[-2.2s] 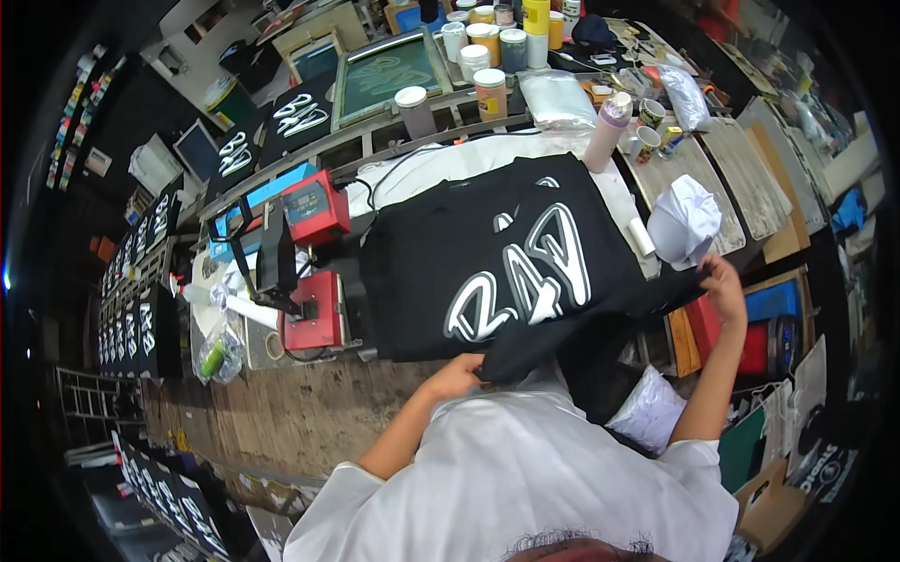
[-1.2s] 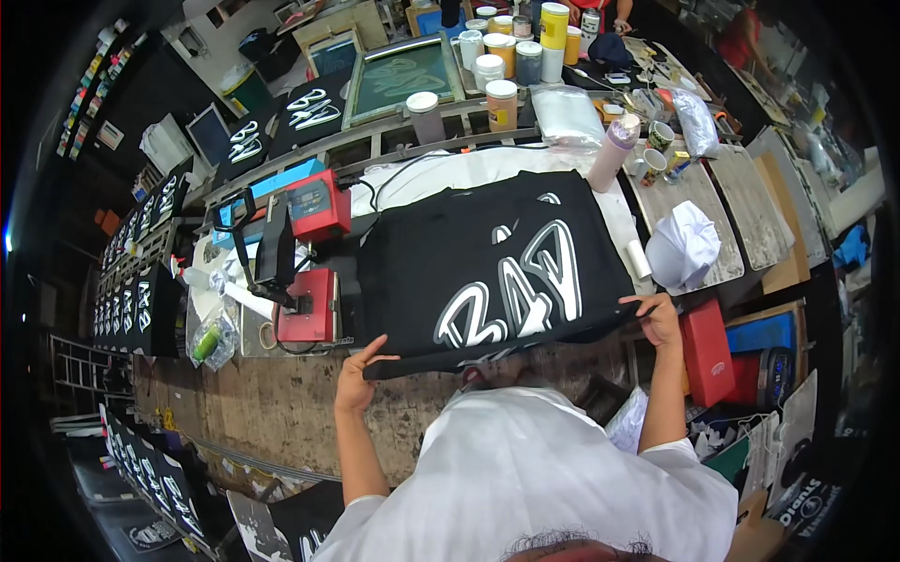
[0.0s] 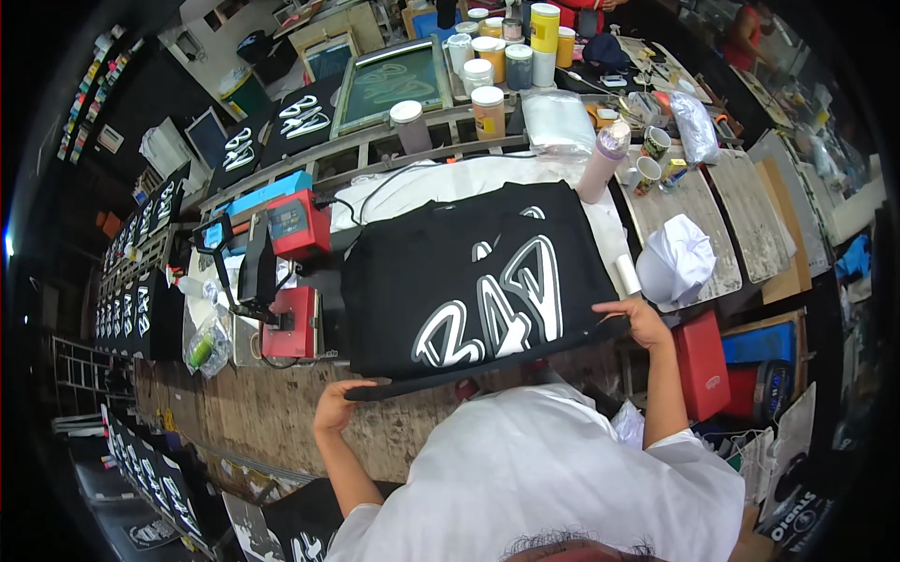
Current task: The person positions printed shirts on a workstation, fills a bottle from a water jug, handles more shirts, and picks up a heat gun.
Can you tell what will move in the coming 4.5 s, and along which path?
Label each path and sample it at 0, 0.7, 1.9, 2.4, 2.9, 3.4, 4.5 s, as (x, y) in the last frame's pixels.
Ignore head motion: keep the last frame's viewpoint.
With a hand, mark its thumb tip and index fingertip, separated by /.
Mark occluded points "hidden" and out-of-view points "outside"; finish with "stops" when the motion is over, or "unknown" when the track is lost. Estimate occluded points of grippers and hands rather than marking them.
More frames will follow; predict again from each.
black T-shirt with BAD print: (485, 367) (483, 378) (462, 299) (467, 303) (474, 302) (479, 305) (457, 294)
left hand: (363, 392)/(370, 380) (330, 403)/(336, 391) (363, 306)/(373, 324) (360, 372)/(363, 368) (357, 367)/(359, 372) (351, 364)/(349, 372) (397, 356)/(368, 350)
right hand: (610, 324)/(599, 312) (635, 334)/(624, 331) (584, 280)/(594, 282) (604, 316)/(608, 313) (604, 322)/(607, 321) (601, 322)/(608, 323) (587, 156)/(611, 141)

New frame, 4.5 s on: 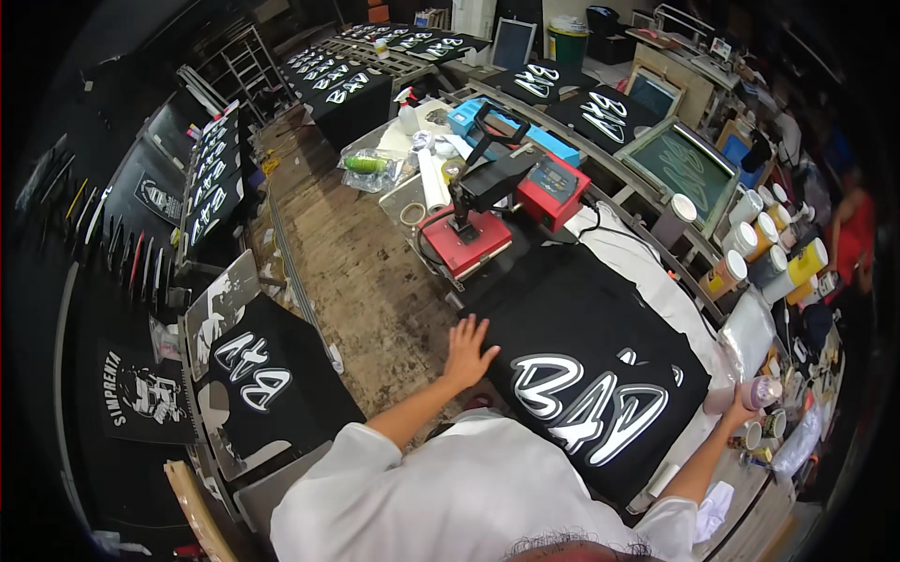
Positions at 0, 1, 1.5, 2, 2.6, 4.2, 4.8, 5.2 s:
pink insulated bottle: (735, 398) (630, 480) (643, 408) (482, 368) (305, 185) (270, 84) (268, 75) (268, 71)
purple plastic-wrapped bottle lid: (764, 392) (696, 441) (662, 396) (548, 293) hidden hidden hidden hidden
left hand: (502, 344)/(491, 315) (664, 459)/(691, 423) (636, 415)/(657, 331) (573, 321)/(563, 271) (324, 229)/(331, 232) (274, 171)/(276, 176) (258, 125)/(258, 126) (260, 117)/(261, 118)
right hand: (743, 386)/(763, 396) (617, 472)/(653, 433) (616, 406)/(662, 374) (479, 400)/(513, 336) (302, 206)/(311, 176) (270, 89)/(271, 86) (266, 81)/(268, 77) (268, 74)/(270, 71)

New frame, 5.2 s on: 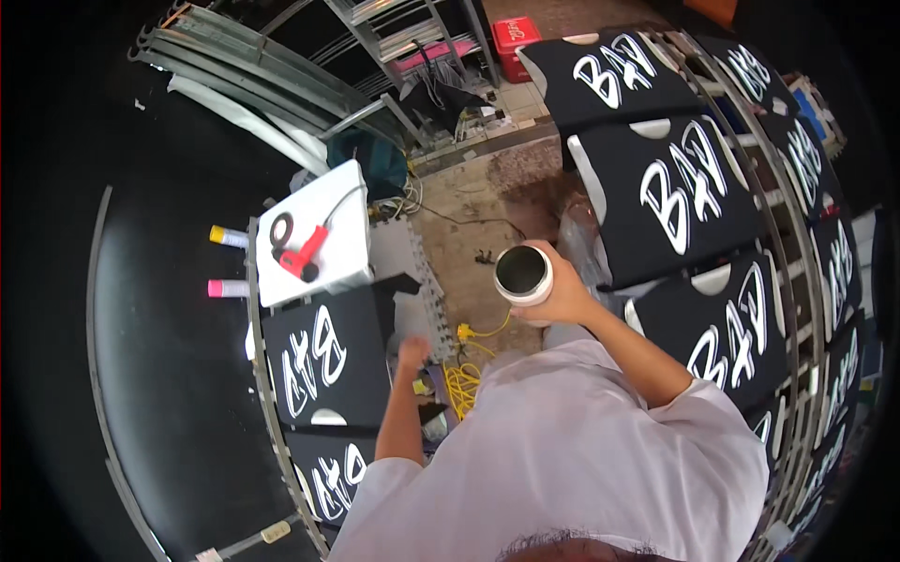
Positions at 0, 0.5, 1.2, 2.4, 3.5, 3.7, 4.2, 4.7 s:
pink insulated bottle: (525, 280) (510, 65) (491, 1) (607, 26) (618, 65) (615, 66) (601, 61) (597, 65)
blue water jug: hidden hidden outside (656, 84) (644, 120) (642, 101) (627, 73) (625, 72)
left hand: (428, 341)/(428, 341) (451, 268)/(451, 273) (491, 15)/(494, 6) (606, 29)/(615, 27) (620, 70)/(629, 69) (617, 71)/(626, 69) (604, 68)/(613, 65) (599, 71)/(609, 69)
right hand: (519, 308)/(526, 246) (493, 81)/(501, 52) outside (638, 79)/(647, 86) (646, 102)/(651, 107) (632, 87)/(637, 92) (611, 70)/(613, 75) (607, 70)/(609, 75)

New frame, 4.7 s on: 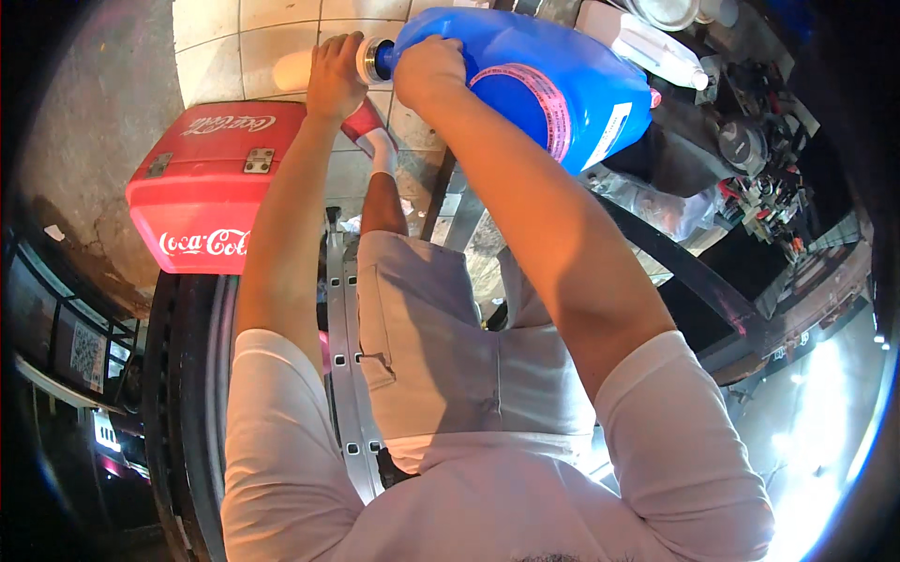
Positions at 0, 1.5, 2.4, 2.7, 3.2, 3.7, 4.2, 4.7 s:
pink insulated bottle: (330, 67) (463, 88) (542, 226) (513, 326) (568, 414) (579, 454) (621, 427) (654, 403)
blue water jug: (527, 87) (622, 118) (696, 157) (674, 187) (683, 361) hidden hidden hidden
left hand: (361, 66)/(362, 28) (501, 103)/(503, 62) (554, 251)/(570, 201) (520, 332)/(549, 298) (551, 415)/(594, 398) (565, 459)/(584, 447) (608, 432)/(626, 422) (673, 397)/(678, 388)
right hand: (410, 74)/(419, 65) (598, 133)/(598, 119) (599, 107)/(598, 99) (594, 110)/(602, 106) (514, 297)/(510, 286) (540, 407)/(545, 400) (615, 433)/(625, 425) (655, 404)/(657, 400)

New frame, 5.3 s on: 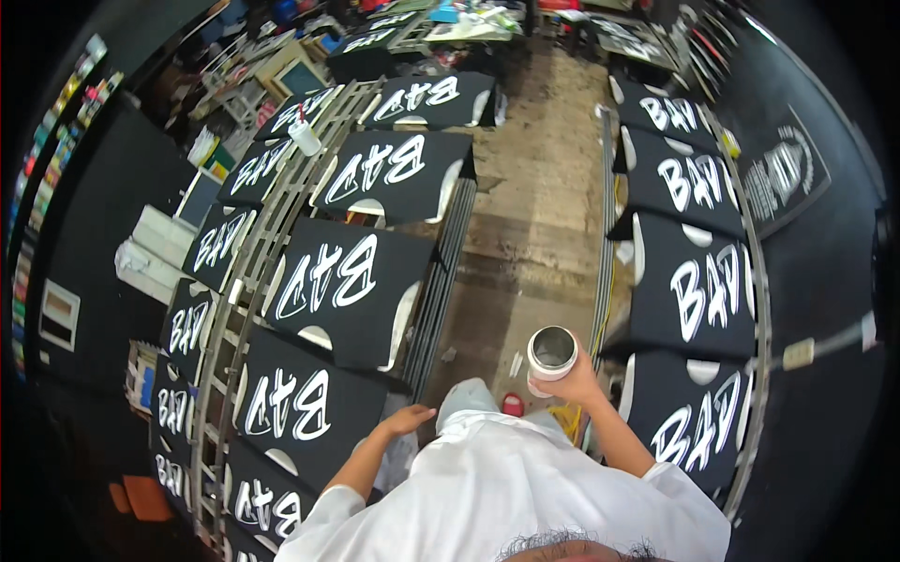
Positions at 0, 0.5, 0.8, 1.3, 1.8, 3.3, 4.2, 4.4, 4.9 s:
pink insulated bottle: (550, 360) (563, 153) (574, 122) (554, 37) (553, 16) outside outside stops
left hand: (436, 410)/(429, 410) (459, 259)/(480, 277) (475, 203)/(492, 215) (507, 95)/(517, 109) (516, 42)/(512, 57) outside outside stops
right hand: (533, 377)/(550, 333) (551, 163)/(561, 144) (564, 123)/(576, 115) (549, 40)/(551, 34) (548, 17)/(552, 15) outside outside stops

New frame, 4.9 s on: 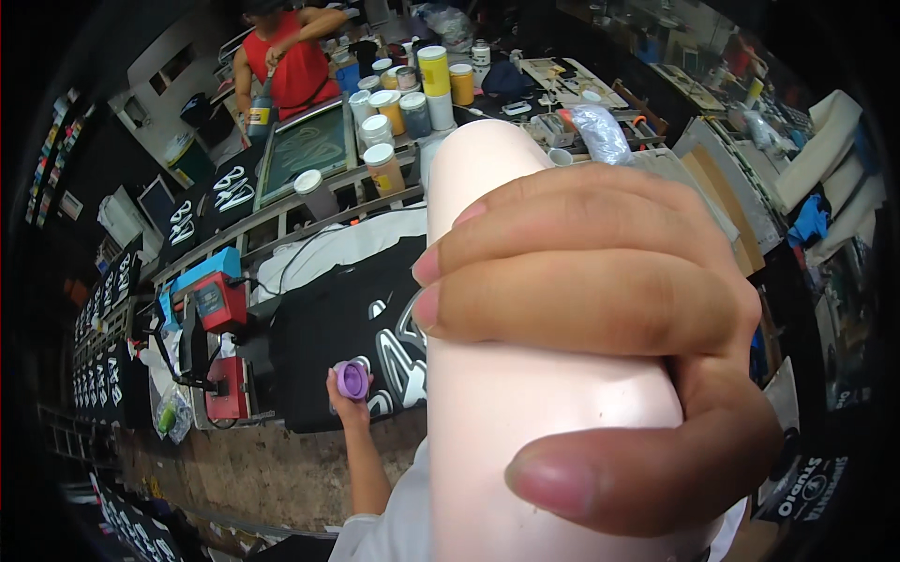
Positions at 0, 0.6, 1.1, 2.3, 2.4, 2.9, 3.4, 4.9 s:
pink insulated bottle: (548, 365) (763, 247) (791, 243) (782, 242) (784, 239) (780, 232) (779, 219) (580, 305)
purple plastic-wrapped bottle lid: (352, 379) (373, 378) (375, 377) (374, 377) (375, 375) (375, 378) (376, 378) (434, 307)
left hand: (327, 368)/(344, 361) (349, 368)/(365, 361) (350, 366)/(368, 360) (351, 366)/(369, 360) (351, 366)/(369, 360) (350, 366)/(370, 359) (351, 366)/(371, 360) (475, 354)/(407, 251)
right hand: (477, 514)/(485, 507) (718, 348)/(766, 258) (747, 284)/(776, 181) (737, 255)/(760, 132) (738, 251)/(761, 128) (730, 239)/(753, 112) (724, 221)/(746, 94) (557, 327)/(575, 254)

